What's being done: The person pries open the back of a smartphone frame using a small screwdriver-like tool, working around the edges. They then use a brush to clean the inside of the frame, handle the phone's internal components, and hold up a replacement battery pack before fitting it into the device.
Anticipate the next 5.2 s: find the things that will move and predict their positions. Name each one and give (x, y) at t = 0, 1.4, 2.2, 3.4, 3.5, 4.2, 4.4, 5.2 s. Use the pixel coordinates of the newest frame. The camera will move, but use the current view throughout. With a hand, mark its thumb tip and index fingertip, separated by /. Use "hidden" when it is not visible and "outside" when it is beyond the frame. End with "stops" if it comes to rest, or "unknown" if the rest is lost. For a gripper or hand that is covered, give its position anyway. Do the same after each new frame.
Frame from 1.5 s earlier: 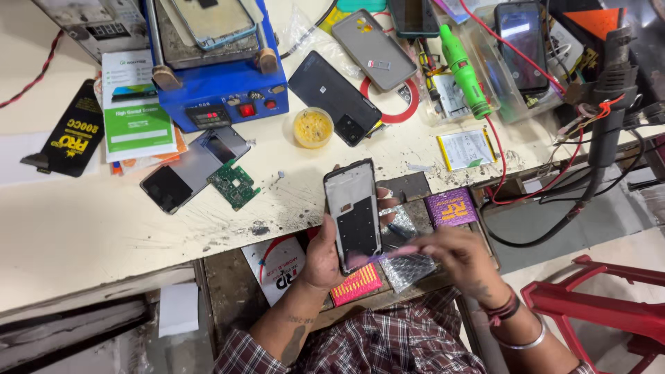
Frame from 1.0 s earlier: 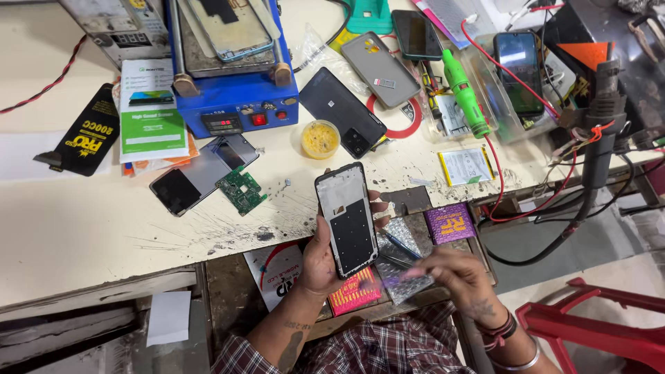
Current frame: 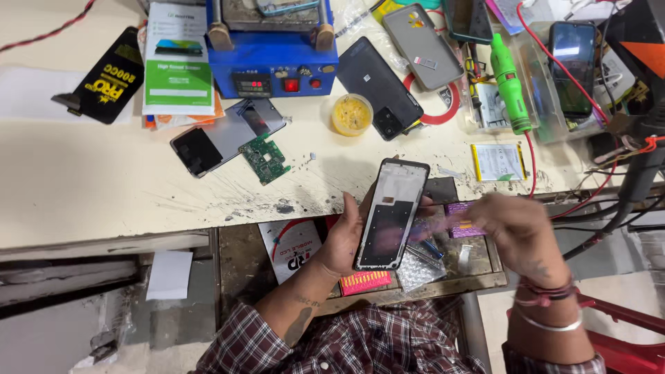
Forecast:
smartphone frame: (392, 214) (382, 220) (374, 218) (378, 219) (377, 218) (393, 235) (389, 228) (369, 206)
purple and pink toothbrush: (436, 225) (449, 188) (448, 189) (426, 197) (438, 195) (439, 207) (452, 204) (438, 245)
left hand: (347, 193)/(413, 184) (349, 199)/(402, 186) (344, 196)/(390, 177) (347, 197)/(393, 184) (345, 200)/(390, 180) (371, 218)/(406, 187) (362, 219)/(403, 186) (353, 203)/(367, 158)
right hand: (472, 218)/(467, 221) (475, 201)/(470, 190) (470, 203)/(463, 191) (448, 206)/(450, 195) (456, 208)/(460, 197) (460, 218)/(463, 208) (469, 212)/(472, 202) (459, 243)/(454, 234)

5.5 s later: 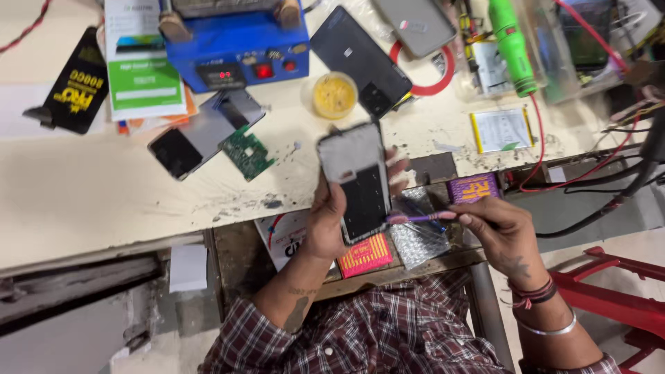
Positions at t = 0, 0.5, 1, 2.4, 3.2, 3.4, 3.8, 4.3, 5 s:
smartphone frame: (355, 183) (329, 174) (325, 175) (332, 179) (404, 196) (397, 199) (399, 148) (346, 170) (349, 179)
purple and pink toothbrush: (445, 215) (431, 220) (404, 244) (402, 237) (450, 124) stops
left hand: (334, 185)/(362, 139) (301, 192)/(302, 128) (296, 193)/(304, 134) (288, 184)/(305, 126) (416, 244)/(373, 136) (420, 246)/(420, 147) (370, 200)/(285, 106) (343, 223)/(343, 121) (346, 232)/(347, 132)
right hand: (464, 217)/(457, 207) (440, 228)/(432, 219) (427, 242)/(418, 234) (415, 240)/(407, 231) (464, 150)/(464, 137) (483, 180)/(462, 167) (460, 175)/(446, 158) (426, 190)/(425, 172) (404, 207)/(379, 187)

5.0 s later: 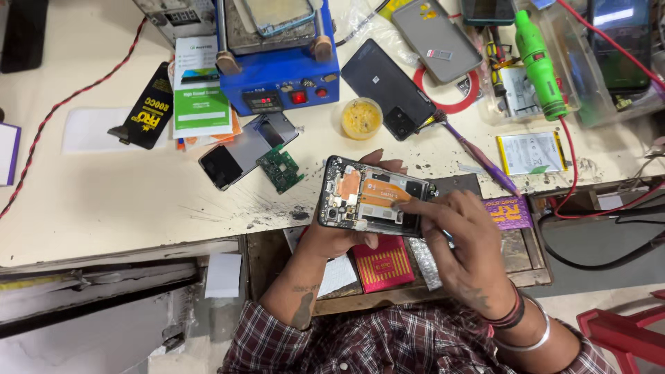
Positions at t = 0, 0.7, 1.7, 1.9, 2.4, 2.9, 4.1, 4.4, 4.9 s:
smartphone frame: (378, 197) (371, 194) (377, 185) (375, 183) (373, 182) (368, 181) (358, 240) (347, 250) (349, 253)
yellow cardboard box: hidden hidden hidden hidden hidden hidden (622, 59) (622, 59) (566, 25)
left hand: (372, 248)/(378, 153) (357, 198)/(371, 155) (372, 222)/(373, 144) (373, 220)/(374, 141) (371, 217)/(372, 141) (365, 214)/(367, 140) (351, 227)/(376, 190) (339, 241)/(370, 205) (347, 247)/(374, 207)
right hand: (432, 228)/(407, 206) (431, 224)/(412, 204) (414, 210)/(406, 198) (432, 212)/(435, 211) (434, 215)/(437, 218) (462, 226)/(418, 207) (447, 249)/(443, 221) (539, 161)/(557, 131) (583, 55)/(584, 63)

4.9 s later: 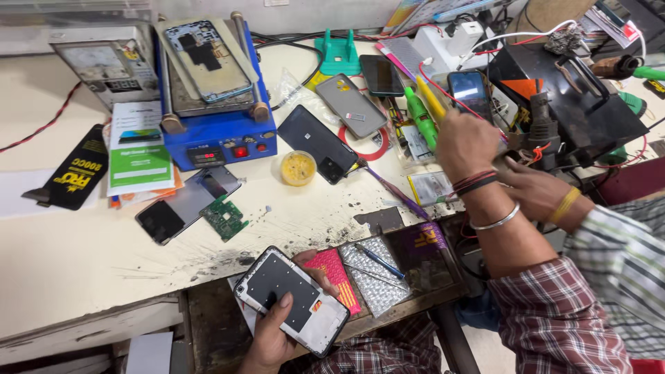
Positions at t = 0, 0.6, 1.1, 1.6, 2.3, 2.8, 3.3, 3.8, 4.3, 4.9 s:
smartphone frame: (292, 301) (295, 259) (289, 251) (86, 256) (243, 300) (304, 302) (310, 298) (307, 273) (292, 271) (332, 272)
yellow cardboard box: (433, 102) (349, 276) (330, 272) (174, 260) (93, 212) stops
yellow-backed replacement screen: hidden hidden hidden (342, 282) (364, 260) (386, 257) (415, 251) (450, 261) (425, 262) (377, 257)
left hand: (290, 294)/(312, 254) (322, 288)/(314, 222) (330, 288)/(303, 205) (114, 250)/(127, 199) (232, 301)/(263, 238) (298, 280)/(334, 246) (291, 273)/(332, 237) (293, 290)/(298, 219) (281, 310)/(288, 218) (338, 306)/(319, 228)
right hand: (451, 121)/(453, 127) (380, 262)/(360, 251) (360, 289)/(336, 269) (371, 293)/(360, 284) (396, 264)/(380, 253) (444, 269)/(402, 226) (407, 276)/(408, 218) (433, 304)/(427, 215) (411, 313)/(406, 226) (370, 302)/(387, 219)

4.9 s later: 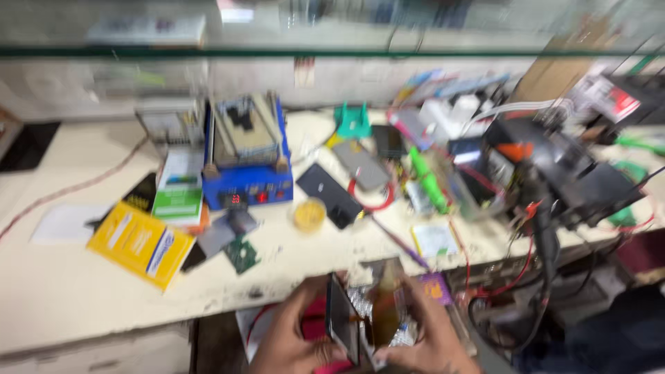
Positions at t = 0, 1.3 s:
yellow-backed replacement screen: (387, 310) (336, 308)
left hand: (344, 354)/(331, 276) (318, 310)/(310, 274)
right hand: (378, 357)/(397, 272) (377, 364)/(366, 322)

